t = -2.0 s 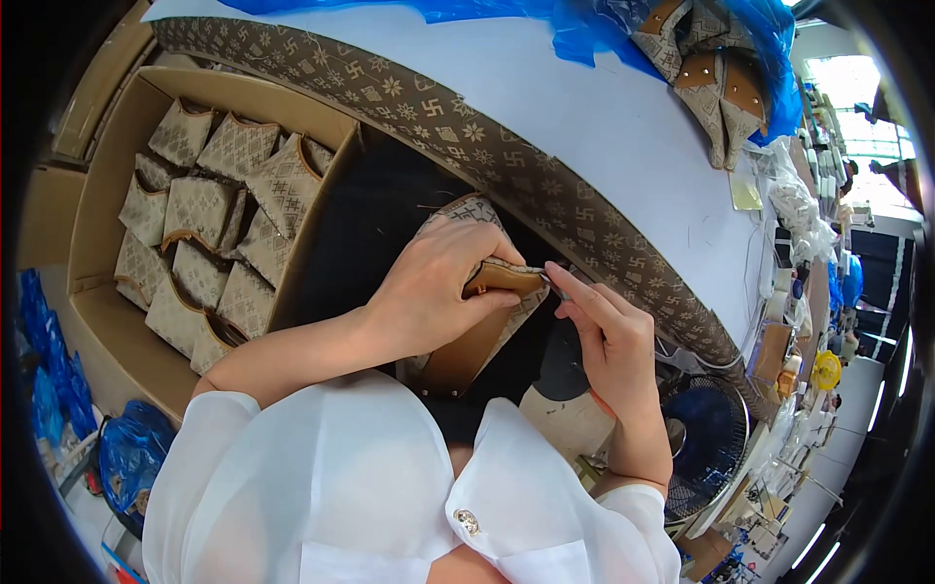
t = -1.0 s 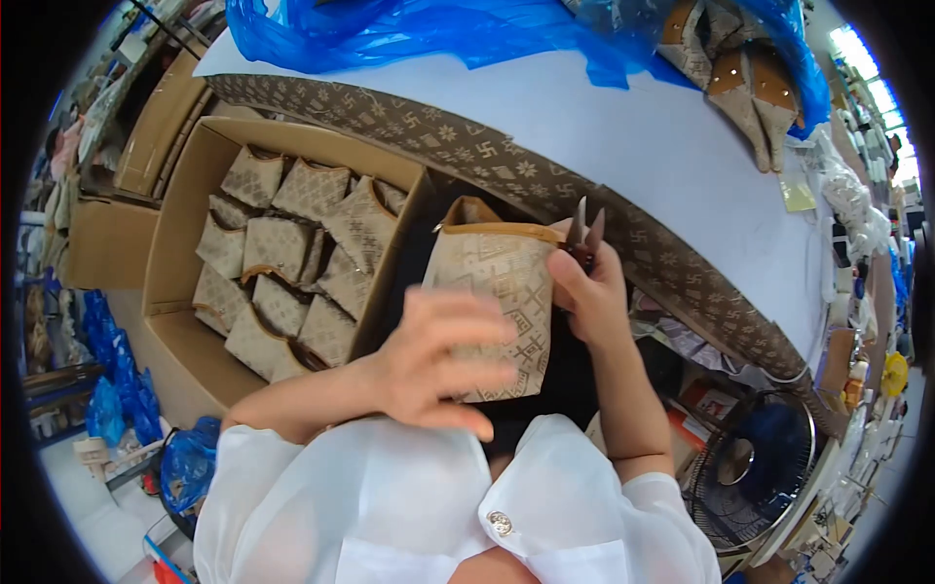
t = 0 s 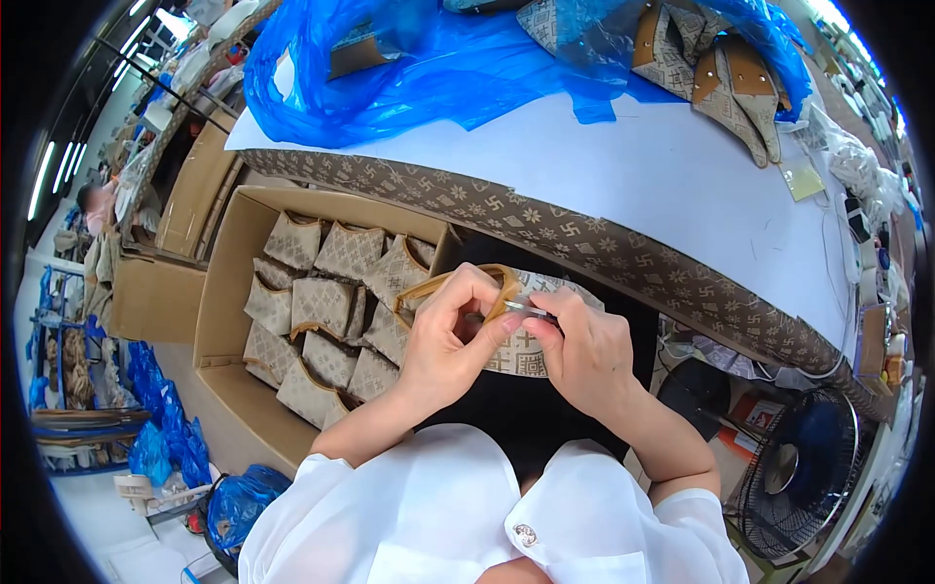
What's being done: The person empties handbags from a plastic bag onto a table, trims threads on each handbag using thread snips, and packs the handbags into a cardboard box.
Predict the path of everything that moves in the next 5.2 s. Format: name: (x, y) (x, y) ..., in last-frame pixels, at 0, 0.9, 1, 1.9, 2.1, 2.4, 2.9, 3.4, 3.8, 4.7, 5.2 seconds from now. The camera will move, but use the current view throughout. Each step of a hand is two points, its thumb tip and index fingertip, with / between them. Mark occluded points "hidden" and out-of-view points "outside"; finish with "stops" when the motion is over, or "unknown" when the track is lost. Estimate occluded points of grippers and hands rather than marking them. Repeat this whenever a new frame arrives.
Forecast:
beige patterned handbag with tan trim: (511, 321) (457, 350) (467, 346) (498, 376) (499, 380) (497, 382) (498, 383) (499, 382) (499, 385) (489, 362) (462, 338)
metal thread snips: (532, 311) (559, 319) (567, 315) (572, 328) (573, 332) (582, 327) (569, 331) (589, 327) (574, 333) (571, 328) (534, 387)
left hand: (514, 317)/(499, 314) (494, 288)/(521, 262) (497, 290)/(526, 278) (552, 313)/(546, 313) (553, 319)/(545, 317) (553, 317)/(544, 314) (557, 321)/(547, 316) (551, 346)/(547, 333) (548, 355)/(550, 345) (525, 310)/(526, 277) (476, 384)/(480, 344)
right hand: (526, 324)/(542, 301) (522, 323)/(548, 299) (538, 323)/(560, 303) (572, 333)/(564, 323) (575, 338)/(569, 328) (581, 337)/(575, 322) (579, 337)/(577, 324) (593, 333)/(577, 309) (594, 338)/(576, 303) (558, 336)/(560, 304) (541, 359)/(507, 339)

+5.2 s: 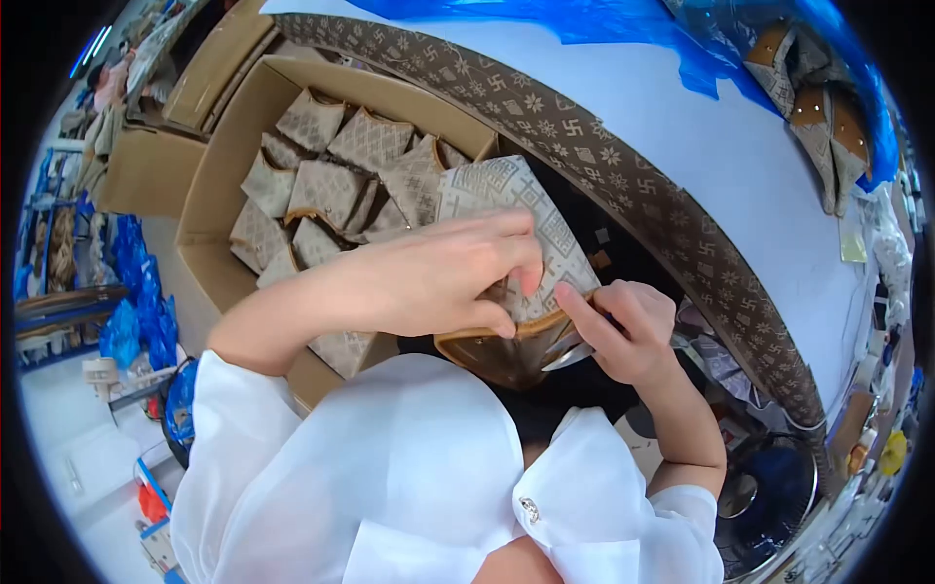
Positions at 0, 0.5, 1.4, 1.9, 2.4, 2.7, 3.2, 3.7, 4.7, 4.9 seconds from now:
beige patterned handbag with tan trim: (511, 270) (528, 269) (504, 264) (496, 264) (304, 224) (267, 239) (294, 245) (228, 251) hidden hidden
metal thread snips: (577, 350) (625, 335) (589, 311) (643, 234) (543, 187) (567, 238) (554, 262) (556, 262) (546, 260) (552, 279)
left hand: (518, 332)/(536, 285) (544, 322)/(540, 296) (560, 302)/(547, 283) (483, 236)/(455, 176) (311, 221)/(324, 200) (260, 241)/(275, 243) (299, 264)/(306, 271) (264, 256)/(235, 241) (652, 20)/outside (716, 9)/outside
right hand: (588, 319)/(567, 288) (600, 300)/(604, 282) (597, 318)/(627, 311) (591, 252)/(604, 210) (515, 194)/(505, 184) (546, 240)/(538, 240) (533, 265)/(529, 270) (534, 263)/(531, 269) (532, 260)/(523, 272) (541, 276)/(531, 283)

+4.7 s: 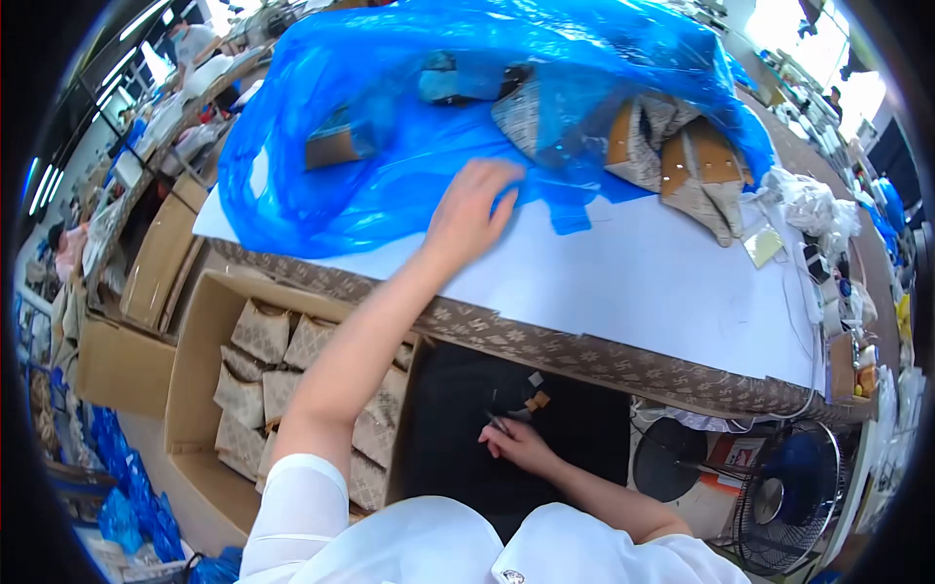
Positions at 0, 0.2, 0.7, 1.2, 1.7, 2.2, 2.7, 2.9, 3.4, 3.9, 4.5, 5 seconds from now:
metal thread snips: (498, 425) (509, 438) (533, 441) (625, 446) (652, 448) (676, 426) (591, 497) (597, 491) (591, 486) (605, 454) (592, 469) (697, 358)
beige patterned handbag with tan trim: (538, 121) (538, 121) (557, 152) (505, 245) (549, 393) (573, 432) (492, 497) (491, 498) (520, 506) (534, 500) (538, 504) (555, 495)
left hand: (511, 195)/(512, 166) (564, 131)/(535, 78) (532, 129)/(527, 132) (445, 223)/(471, 221) (458, 410)/(483, 388) (555, 514)/(567, 463) (522, 478)/(520, 445) (531, 488)/(542, 459) (551, 490)/(556, 471) (562, 471)/(566, 458) (569, 474)/(577, 460) (587, 467)/(594, 455)
right hand: (486, 430)/(483, 440) (498, 440)/(493, 447) (517, 446)/(510, 449) (595, 445)/(596, 437) (631, 451)/(630, 399) (658, 407)/(646, 393) (557, 489)/(566, 485) (557, 496)/(562, 489) (562, 473)/(564, 465) (608, 457)/(597, 425) (604, 473)/(587, 460) (691, 356)/(695, 327)

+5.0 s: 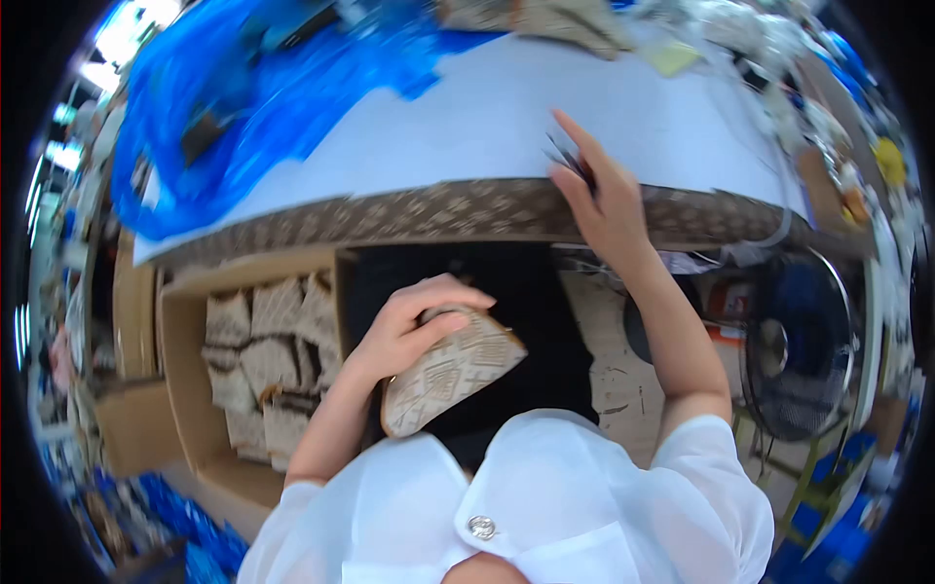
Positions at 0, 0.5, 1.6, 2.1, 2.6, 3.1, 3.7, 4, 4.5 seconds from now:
metal thread snips: (573, 164) (565, 88) (560, 86) (579, 93) (589, 96) (542, 61) (572, 54) (564, 26) (540, 40)
beige patterned handbag with tan trim: (450, 368) (553, 395) (490, 364) (306, 346) (240, 318) (243, 308) (256, 323) (258, 315) (216, 251)
left hand: (475, 327)/(484, 311) (621, 396)/(611, 390) (423, 378)/(428, 350) (267, 381)/(265, 369) (288, 315)/(298, 311) (283, 279)/(265, 276) (279, 289)/(268, 290) (295, 274)/(281, 269) (301, 271)/(314, 261)
right hand: (563, 163)/(552, 127) (580, 107)/(579, 100) (572, 90)/(570, 93) (566, 92)/(575, 83) (574, 93)/(589, 87) (524, 61)/(536, 66) (567, 31)/(566, 44) (553, 28)/(550, 43) (529, 41)/(526, 62)

